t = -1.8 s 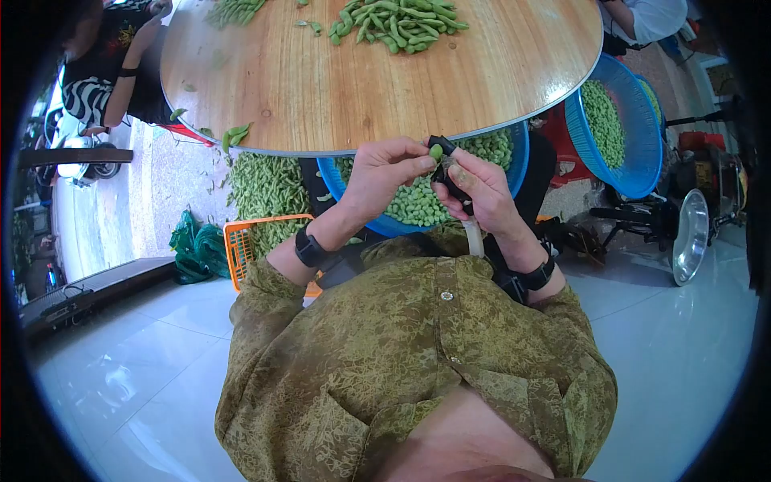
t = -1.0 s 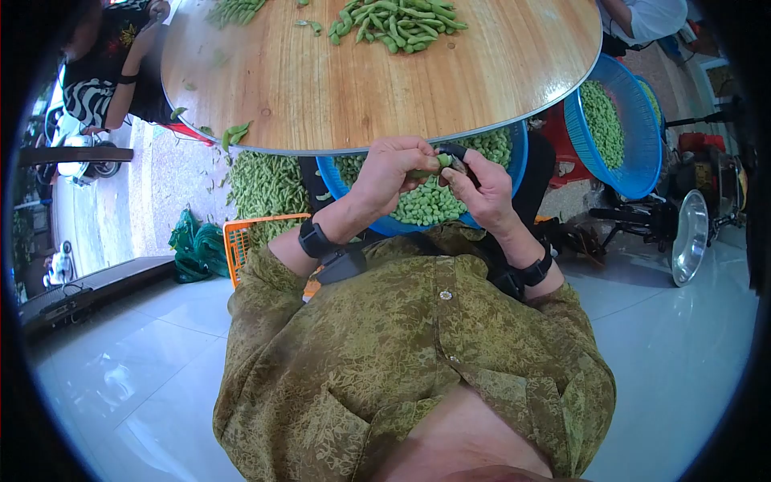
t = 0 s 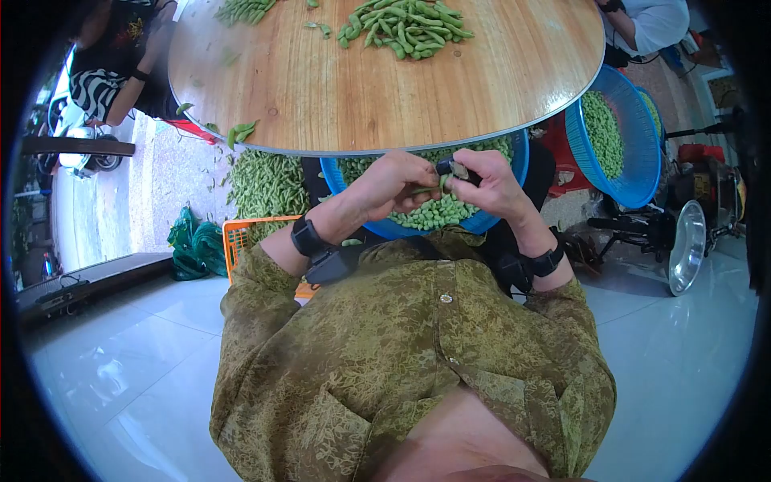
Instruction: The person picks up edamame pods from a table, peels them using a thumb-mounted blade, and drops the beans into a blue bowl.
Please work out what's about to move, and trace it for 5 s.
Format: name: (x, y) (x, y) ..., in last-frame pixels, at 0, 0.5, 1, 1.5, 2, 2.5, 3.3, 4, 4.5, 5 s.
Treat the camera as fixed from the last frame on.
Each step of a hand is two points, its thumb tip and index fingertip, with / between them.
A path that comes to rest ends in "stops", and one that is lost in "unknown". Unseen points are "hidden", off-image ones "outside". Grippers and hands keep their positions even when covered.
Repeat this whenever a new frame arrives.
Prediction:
black peeling blade with white handle: (461, 172) (472, 155) (476, 103) (476, 113) (479, 118) (482, 127) (475, 165) (476, 173) (480, 187) (475, 185)
green edamame pod: hidden hidden hidden hidden hidden hidden (461, 112) (456, 125) (462, 137) (457, 129)
left hand: (431, 182)/(431, 190) (346, 162)/(342, 184) (89, 236)/(199, 324) (179, 335)/(281, 381) (464, 16)/(463, 11) (421, 46)/(421, 39) (444, 122)/(448, 121) (433, 130)/(438, 130) (448, 148)/(445, 141) (443, 144)/(440, 139)
right hand: (448, 188)/(459, 180) (457, 163)/(451, 146) (461, 103)/(456, 96) (462, 103)/(457, 97) (472, 108)/(462, 100) (477, 111)/(464, 115) (480, 131)/(451, 108) (477, 139)/(451, 118) (481, 144)/(454, 131) (473, 144)/(454, 139)

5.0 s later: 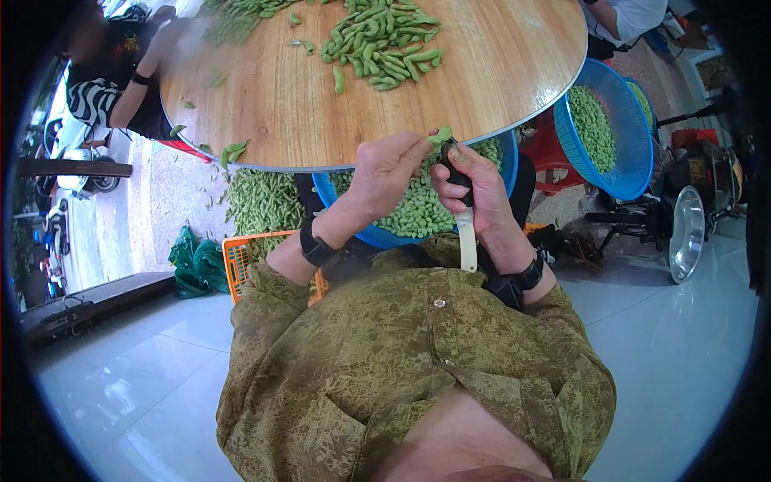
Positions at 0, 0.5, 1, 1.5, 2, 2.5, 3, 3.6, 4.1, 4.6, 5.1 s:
black peeling blade with white handle: (460, 190) (460, 170) (445, 168) (434, 179) (448, 198) (431, 206) (447, 187) (455, 189) (451, 188) (458, 159) (451, 156)
green edamame pod: (440, 136) (436, 151) (430, 169) (411, 200) hidden hidden hidden hidden hidden hidden hidden
green edamame pod: (339, 80) (339, 80) (339, 80) (339, 80) (338, 83) (381, 104) (428, 139) (429, 147) (429, 143) (437, 145) (434, 156)
left hand: (426, 153)/(424, 147) (424, 164)/(428, 174) (420, 188)/(423, 179) (394, 211)/(395, 205) (315, 91)/(330, 74) (369, 112)/(375, 116) (413, 144)/(419, 152) (409, 143)/(417, 151) (421, 159)/(419, 141) (421, 155)/(429, 168) (419, 168)/(430, 161)
right hand: (456, 150)/(437, 147) (437, 167)/(439, 152) (438, 174)/(444, 160) (432, 186)/(440, 179) (435, 168)/(427, 171) (430, 177)/(410, 187) (449, 152)/(418, 138) (454, 154)/(431, 150) (450, 150)/(428, 146) (437, 160)/(436, 143) (431, 172)/(439, 145)

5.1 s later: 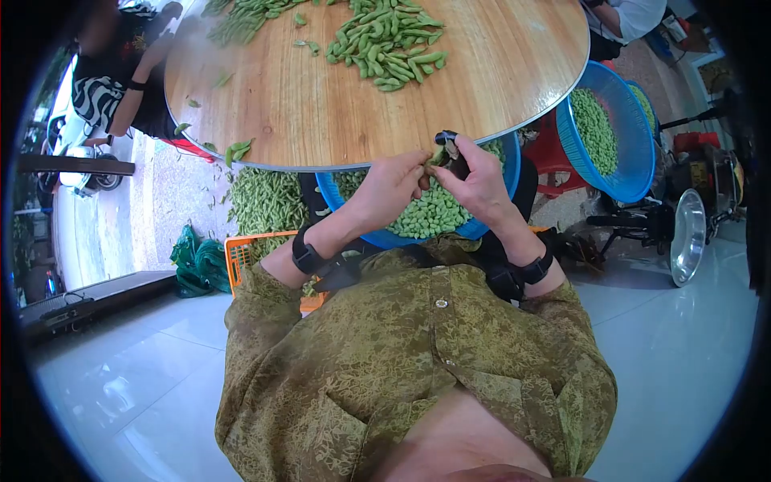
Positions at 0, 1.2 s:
left hand: (423, 169)/(433, 161) (423, 61)/(422, 58)

